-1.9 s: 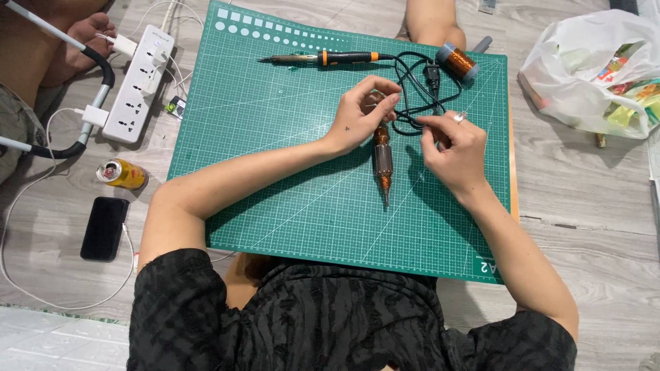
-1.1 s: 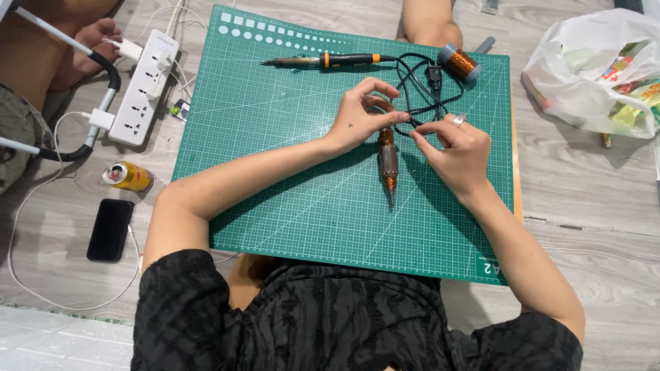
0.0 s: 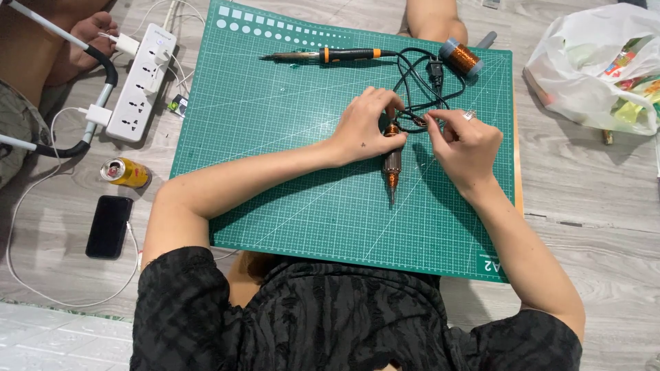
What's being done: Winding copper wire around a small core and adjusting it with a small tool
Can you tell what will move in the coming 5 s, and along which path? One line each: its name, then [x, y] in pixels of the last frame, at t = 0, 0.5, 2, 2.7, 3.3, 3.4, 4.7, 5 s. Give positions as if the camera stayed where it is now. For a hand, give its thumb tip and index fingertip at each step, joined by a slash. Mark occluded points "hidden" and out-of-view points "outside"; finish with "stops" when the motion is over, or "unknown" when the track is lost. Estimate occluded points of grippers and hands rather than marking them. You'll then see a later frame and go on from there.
left hand: [402, 136]/[402, 112] [404, 136]/[407, 109] [395, 125]/[394, 123] [405, 132]/[405, 102] [406, 135]/[404, 99] [407, 135]/[406, 98] [407, 135]/[403, 112] [409, 148]/[387, 129]
right hand: [432, 112]/[430, 114] [436, 107]/[433, 110] [472, 120]/[452, 108] [414, 138]/[409, 130] [419, 127]/[420, 131] [418, 126]/[419, 130] [446, 109]/[436, 108] [443, 109]/[436, 107]

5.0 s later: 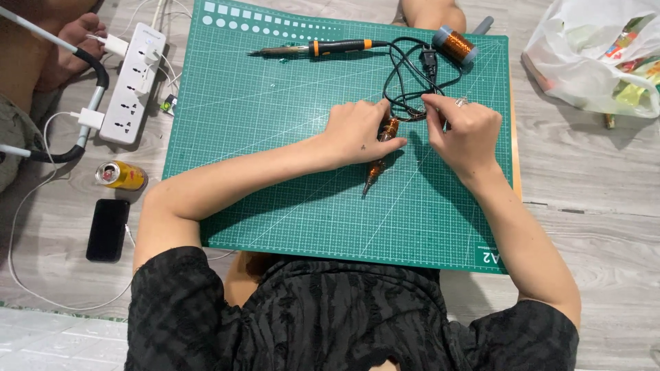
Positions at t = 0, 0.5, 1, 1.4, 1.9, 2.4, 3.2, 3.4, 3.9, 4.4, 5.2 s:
copper-wound motor armature: [381, 151] [377, 140] [377, 138] [376, 130] [378, 128] [379, 129] [380, 136] [382, 133] [380, 128] stops
left hand: [402, 141]/[380, 123] [388, 137]/[394, 123] [391, 137]/[397, 119] [396, 125]/[403, 112] [401, 123]/[401, 110] [400, 120]/[400, 108] [398, 131]/[401, 123] [400, 130]/[403, 121] [400, 122]/[403, 110] [398, 116]/[402, 106] [397, 123]/[409, 104]
right hand: [435, 100]/[427, 98] [428, 103]/[429, 107] [439, 109]/[442, 109] [450, 123]/[454, 123] [427, 129]/[422, 111] [410, 143]/[408, 144] [443, 94]/[439, 96] [449, 104]/[445, 104] [439, 120]/[423, 124] [426, 133]/[414, 150] [444, 130]/[429, 125]

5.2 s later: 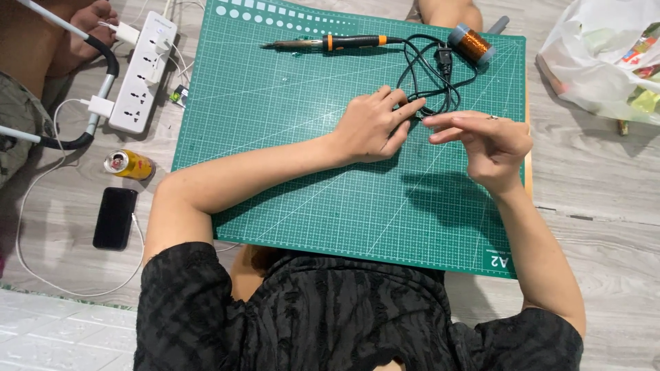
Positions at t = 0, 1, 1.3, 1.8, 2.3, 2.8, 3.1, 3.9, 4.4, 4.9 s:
copper-wound motor armature: [390, 122] [392, 125] [389, 116] [381, 106] [372, 107] [365, 110] [367, 109] [351, 128] [359, 127] [360, 128]
left hand: [411, 119]/[425, 100] [414, 129]/[417, 113] [412, 113]/[411, 101] [398, 102]/[401, 88] [386, 88]/[388, 70] [344, 128]/[370, 114] [377, 127]/[375, 106] [374, 133]/[377, 115] [382, 132]/[379, 117] [384, 130]/[374, 118]
right hand: [462, 128]/[447, 123] [471, 83]/[463, 77] [474, 91]/[467, 87] [482, 102]/[477, 88] [484, 105]/[473, 94] [412, 147]/[387, 127] [404, 137]/[389, 113] [374, 158]/[372, 107] [382, 141]/[385, 116] [401, 128]/[394, 120]

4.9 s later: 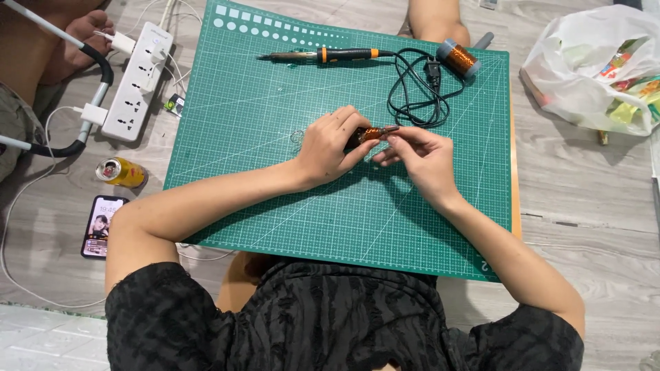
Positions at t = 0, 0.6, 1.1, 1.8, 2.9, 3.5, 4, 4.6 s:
left hand: [377, 140]/[368, 128] [376, 139]/[367, 127] [375, 139]/[367, 127] [376, 144]/[371, 131] [370, 128]/[373, 116] [373, 136]/[374, 122] [373, 135]/[381, 120] [371, 129]/[380, 117]
right hand: [393, 138]/[386, 131] [387, 142]/[395, 123] [415, 127]/[406, 115] [400, 138]/[406, 130] [405, 155]/[403, 153] [381, 161]/[388, 132] [396, 143]/[379, 146] [404, 149]/[382, 152]

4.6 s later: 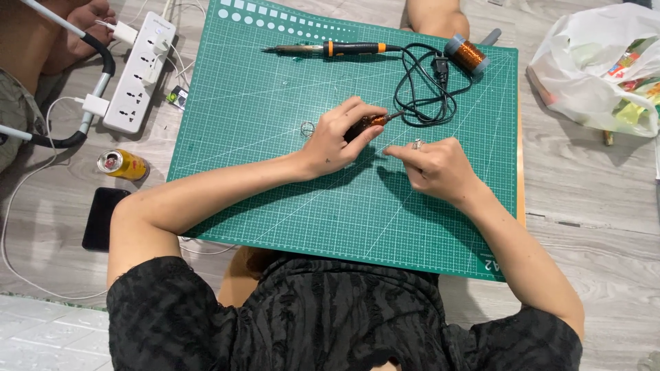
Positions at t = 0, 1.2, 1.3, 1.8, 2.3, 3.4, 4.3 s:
copper-wound motor armature: [359, 128] [362, 161] [363, 159] [363, 153] [364, 153] [360, 145] [363, 151]
left hand: [379, 125]/[388, 113] [382, 178]/[381, 158] [381, 180]/[379, 152] [382, 162]/[382, 147] [377, 158]/[381, 146] [385, 150]/[386, 135] [385, 155]/[388, 140]
right hand: [411, 146]/[388, 148] [397, 139]/[393, 142] [399, 140]/[396, 144] [389, 149]/[390, 153] [389, 149]/[387, 152] [399, 142]/[393, 145] [402, 149]/[397, 148]

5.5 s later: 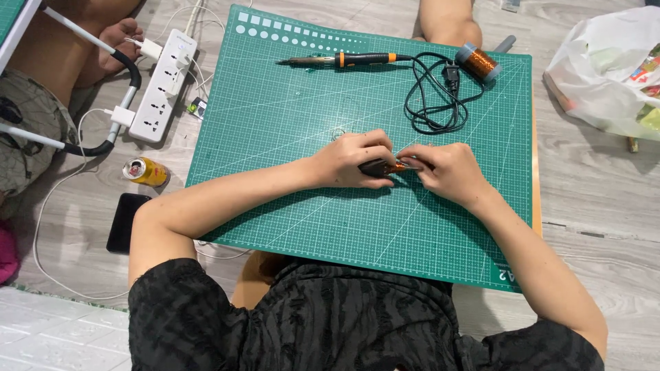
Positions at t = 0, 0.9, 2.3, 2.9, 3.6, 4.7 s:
copper-wound motor armature: [374, 167] [377, 165] [375, 153] [382, 167] [381, 160] [374, 144]
left hand: [392, 180]/[391, 162] [395, 169]/[389, 156] [393, 159]/[403, 143] [401, 182]/[402, 162] [400, 166]/[401, 150] [394, 146]/[398, 129]

